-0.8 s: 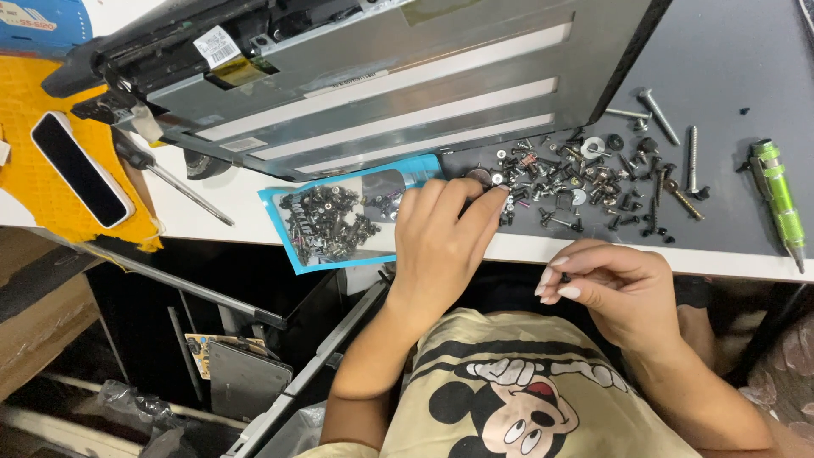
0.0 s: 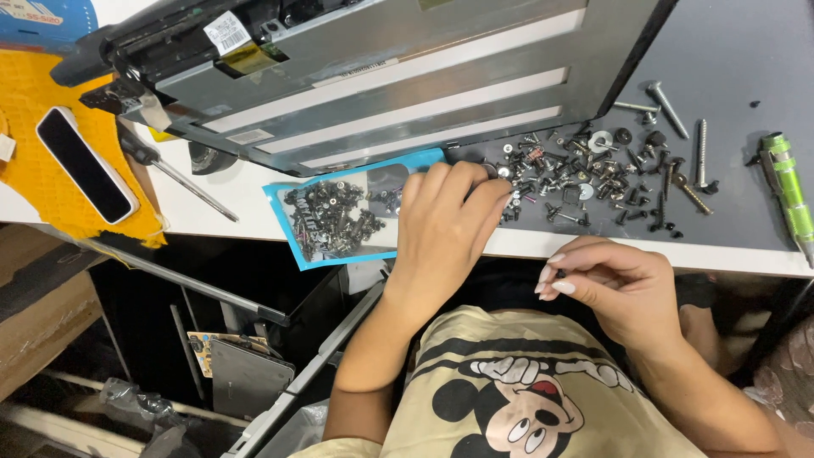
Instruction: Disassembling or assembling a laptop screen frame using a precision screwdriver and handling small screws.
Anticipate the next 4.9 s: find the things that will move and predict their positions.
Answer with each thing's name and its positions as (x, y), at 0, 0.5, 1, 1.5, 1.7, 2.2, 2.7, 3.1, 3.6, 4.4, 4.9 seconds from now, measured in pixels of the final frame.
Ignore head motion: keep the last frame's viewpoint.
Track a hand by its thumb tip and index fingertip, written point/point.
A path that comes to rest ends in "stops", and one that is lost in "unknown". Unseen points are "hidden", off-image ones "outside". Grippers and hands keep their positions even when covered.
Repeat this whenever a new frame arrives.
small black screw: (561, 274) (560, 275) (556, 290) (546, 308) (544, 311) (548, 318) (549, 322) (552, 320) (546, 325) (553, 334) (549, 339)
small black screw: hidden hidden (538, 293) (532, 310) (532, 314) (537, 319) (539, 325) (543, 319) (540, 323) (543, 336) (539, 338)
left hand: (505, 197)/(505, 187) (526, 263)/(516, 261) (527, 287)/(537, 281) (533, 316)/(531, 302) (533, 320)/(532, 304) (540, 329)/(534, 309) (542, 330)/(531, 319) (534, 328)/(531, 317) (534, 325)/(528, 315) (547, 349)/(531, 336) (535, 346)/(527, 334)
right hand: (559, 288)/(556, 269) (558, 285)/(561, 268) (558, 295)/(559, 283) (545, 315)/(545, 297) (539, 318)/(542, 300) (540, 323)/(546, 303) (545, 328)/(545, 313) (546, 326)/(550, 311) (549, 329)/(542, 316) (561, 341)/(580, 306) (570, 340)/(580, 336)

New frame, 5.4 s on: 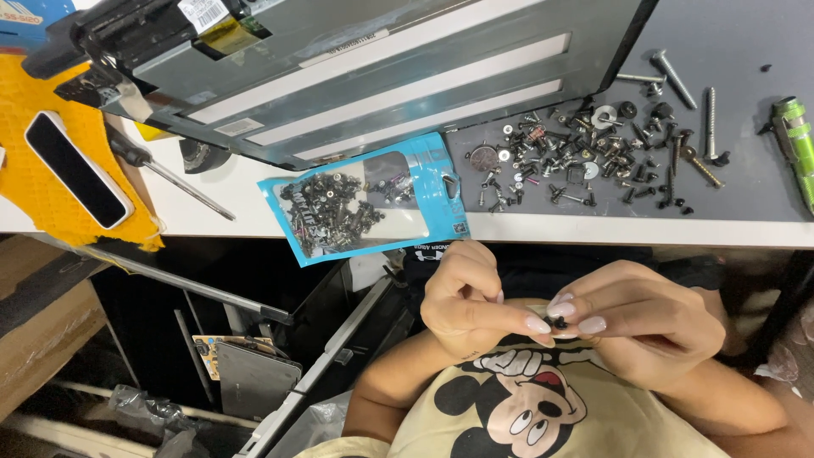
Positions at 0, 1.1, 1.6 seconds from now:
small black screw: (561, 323) (559, 291) hidden
left hand: (544, 327)/(539, 325) (532, 302)/(518, 292) (541, 295)/(533, 279)
right hand: (582, 324)/(585, 324) (573, 291)/(568, 283) (555, 296)/(559, 286)

